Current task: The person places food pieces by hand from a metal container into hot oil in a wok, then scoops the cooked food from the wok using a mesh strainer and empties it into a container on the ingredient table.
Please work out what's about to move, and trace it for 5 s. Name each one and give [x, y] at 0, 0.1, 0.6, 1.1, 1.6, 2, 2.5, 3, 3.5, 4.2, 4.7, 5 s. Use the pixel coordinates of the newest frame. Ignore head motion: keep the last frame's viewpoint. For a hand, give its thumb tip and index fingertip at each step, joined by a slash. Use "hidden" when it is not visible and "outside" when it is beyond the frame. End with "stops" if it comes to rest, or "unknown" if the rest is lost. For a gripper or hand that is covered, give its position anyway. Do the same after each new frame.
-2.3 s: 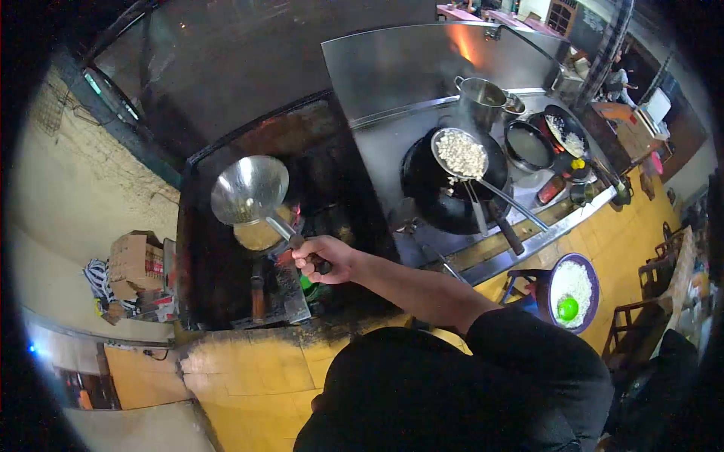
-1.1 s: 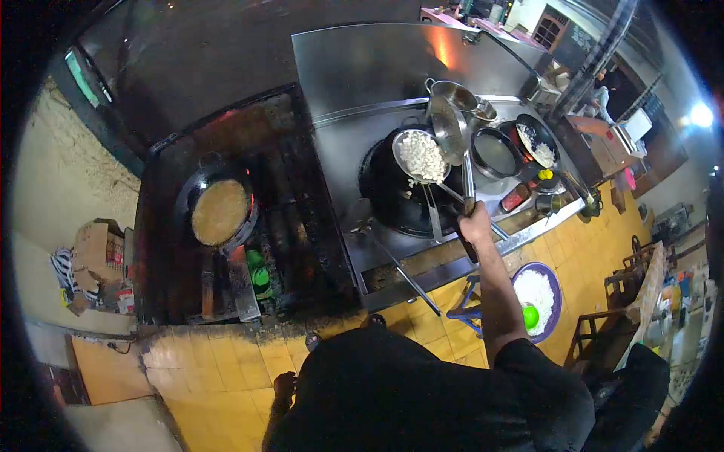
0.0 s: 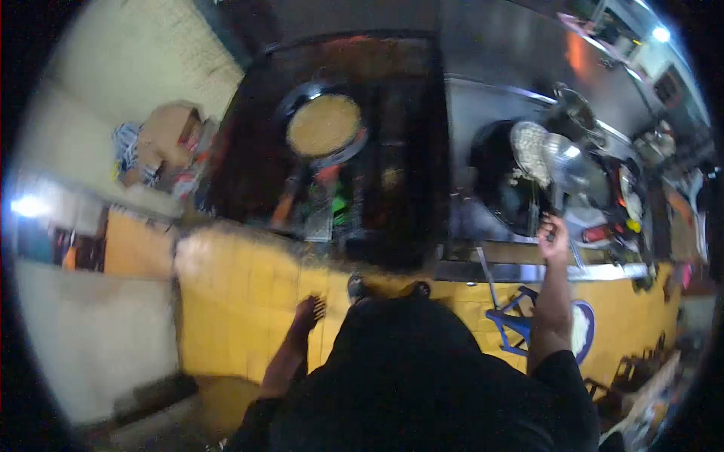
left hand: [314, 290]/[320, 292] [311, 260]/[318, 259] [315, 243]/[324, 248] [319, 243]/[321, 249] [324, 241]/[328, 248] [356, 261]/[354, 275] [407, 367]/[395, 379] [462, 373]/[452, 382] [503, 387]/[492, 387] [479, 426]/[470, 424] [455, 412]/[446, 410] [461, 411]/[453, 410]
right hand: [553, 213]/[549, 212] [546, 213]/[542, 214] [536, 238]/[535, 235] [480, 365]/[476, 366] [362, 408]/[359, 407] [344, 426]/[343, 423] [297, 448]/[298, 449] outside outside outside outside outside

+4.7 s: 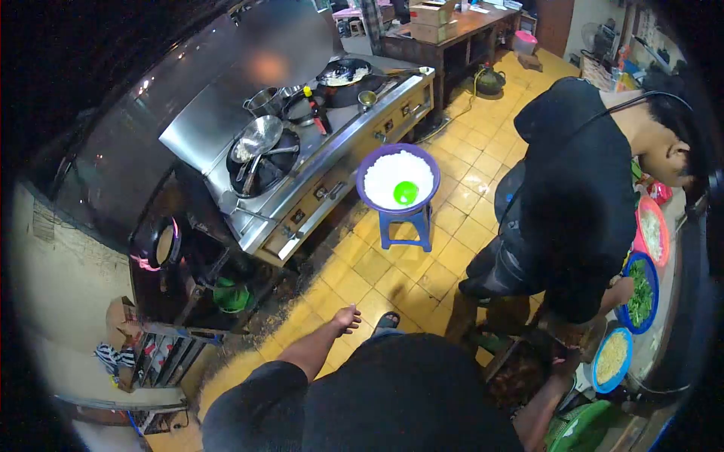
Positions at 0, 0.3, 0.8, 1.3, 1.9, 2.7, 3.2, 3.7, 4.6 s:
left hand: [354, 302]/[360, 311] [359, 297]/[365, 306] [355, 290]/[359, 300] [370, 290]/[370, 301] [352, 288]/[349, 300] [359, 290]/[358, 301] [360, 291]/[364, 306] [357, 296]/[357, 307] [358, 299]/[358, 312]
right hand: [556, 343]/[573, 340] [547, 338]/[564, 332] [570, 339]/[564, 338] [561, 368]/[555, 368] [570, 363]/[563, 362] [575, 371]/[575, 373] [556, 362]/[568, 359] [556, 362]/[566, 358] [558, 358]/[570, 353]

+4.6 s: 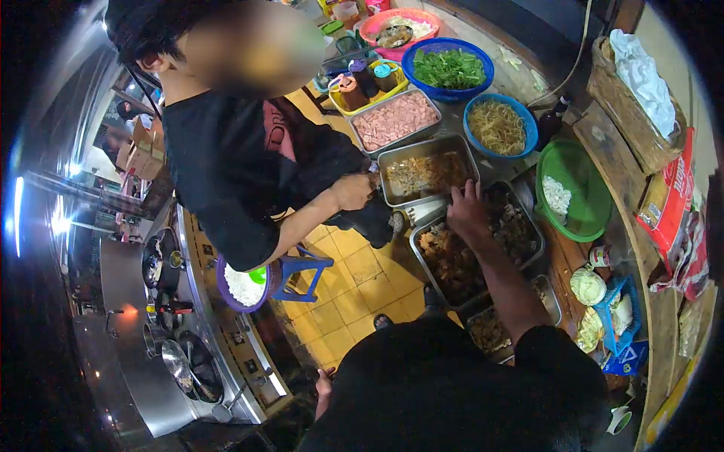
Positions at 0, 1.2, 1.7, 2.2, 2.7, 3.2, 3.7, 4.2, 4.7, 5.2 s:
rectangular metal container: [429, 171] [434, 188] [347, 333] [277, 443] outside outside outside outside outside outside
handful of marinated food pieces: [428, 174] [428, 194] [338, 340] [275, 449] outside outside outside outside outside outside
left hand: [318, 364]/[334, 366] [325, 332]/[342, 332] [333, 374]/[309, 345] outside/[280, 442] outside outside outside outside outside outside
right hand: [454, 202]/[457, 184] [472, 211]/[467, 204] [403, 335]/[395, 332] [293, 446]/[278, 443] outside outside outside outside outside outside

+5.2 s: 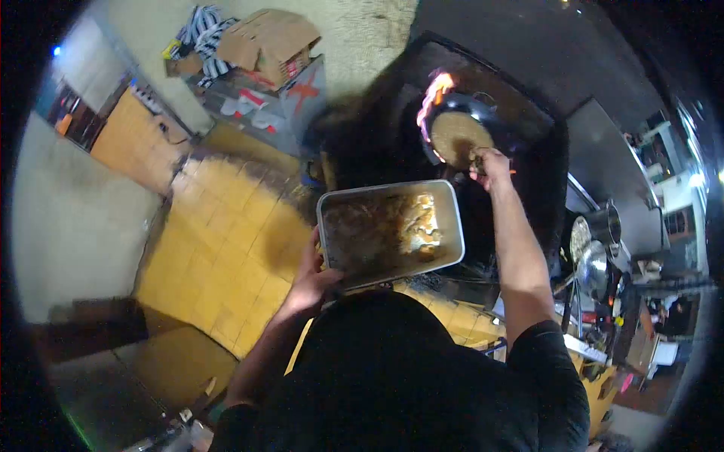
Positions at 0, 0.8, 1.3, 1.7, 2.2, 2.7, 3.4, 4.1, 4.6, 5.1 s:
rectangular metal container: [390, 233] [403, 235] [408, 239] [419, 245] [404, 247] [396, 244] [408, 244] [406, 250] [414, 251] [403, 249]
handful of marinated food pieces: [478, 162] [373, 229] [381, 259] [377, 274] [418, 241] [473, 159] [386, 226] [435, 236] [403, 260] [439, 228]
left hand: [339, 275]/[324, 223] [359, 276]/[338, 224] [359, 276]/[340, 223] [370, 278]/[349, 225] [354, 277]/[341, 230] [340, 285]/[330, 234] [359, 283]/[339, 233] [360, 288]/[343, 236] [365, 286]/[346, 233] [354, 286]/[336, 239]
right hand: [475, 146]/[474, 145] [379, 220]/[372, 211] [391, 269]/[377, 254] [377, 280]/[371, 270] [419, 233]/[410, 223] [497, 136]/[492, 130] [387, 232]/[390, 226] [433, 242]/[431, 236] [409, 269]/[402, 264] [436, 227]/[436, 224]

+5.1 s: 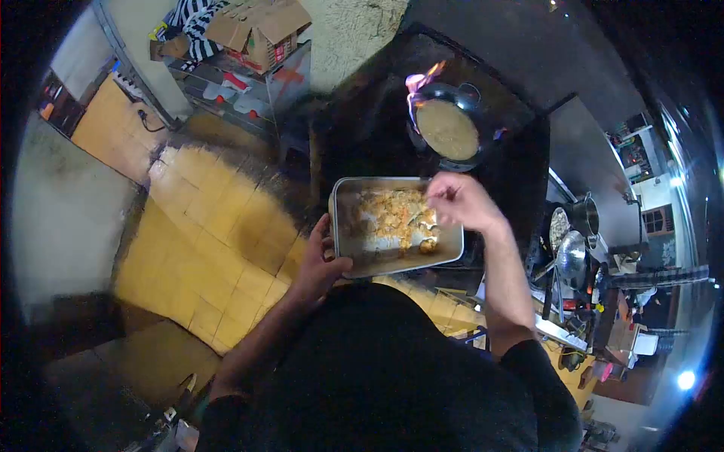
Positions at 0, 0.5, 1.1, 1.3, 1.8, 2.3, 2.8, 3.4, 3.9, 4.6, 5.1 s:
rectangular metal container: [397, 225] [396, 226] [396, 235] [395, 239] [393, 231] [389, 221] [391, 219] [390, 221] [383, 217] [386, 216] [389, 222]
handful of marinated food pieces: [434, 202] [423, 230] [412, 256] [403, 272] [439, 221] [466, 142] [406, 210] [393, 243] [431, 208] [374, 203] [374, 209]
left hand: [348, 262]/[328, 216] [346, 265]/[326, 218] [344, 266]/[326, 218] [341, 266]/[326, 221] [339, 262]/[328, 221] [334, 259]/[323, 219] [337, 258]/[322, 216] [336, 257]/[319, 213] [334, 252]/[324, 215] [337, 254]/[320, 218] [340, 258]/[325, 220]
right hand: [431, 201]/[432, 199] [452, 178]/[447, 171] [421, 262]/[409, 251] [400, 274]/[397, 265] [444, 199]/[433, 204] [494, 120]/[484, 127] [409, 213]/[406, 204] [392, 252]/[393, 246] [433, 211]/[428, 203] [387, 216]/[374, 208] [380, 216]/[365, 201]

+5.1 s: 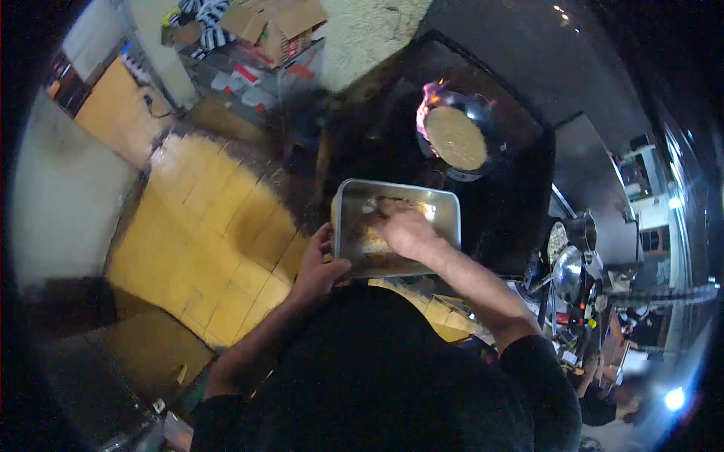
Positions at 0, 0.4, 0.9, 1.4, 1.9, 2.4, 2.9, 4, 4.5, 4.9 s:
handful of marinated food pieces: [381, 215] [400, 210] [467, 151] [402, 211] [441, 206] [448, 134] [418, 210] [430, 210] [431, 196] [413, 218]
right hand: [387, 222]/[373, 205] [401, 217]/[396, 203] [469, 154]/[464, 150] [410, 231]/[397, 221] [450, 193]/[439, 187] [484, 137]/[478, 136] [422, 212]/[423, 206] [430, 211]/[427, 203] [427, 205]/[435, 204] [414, 217]/[415, 207]

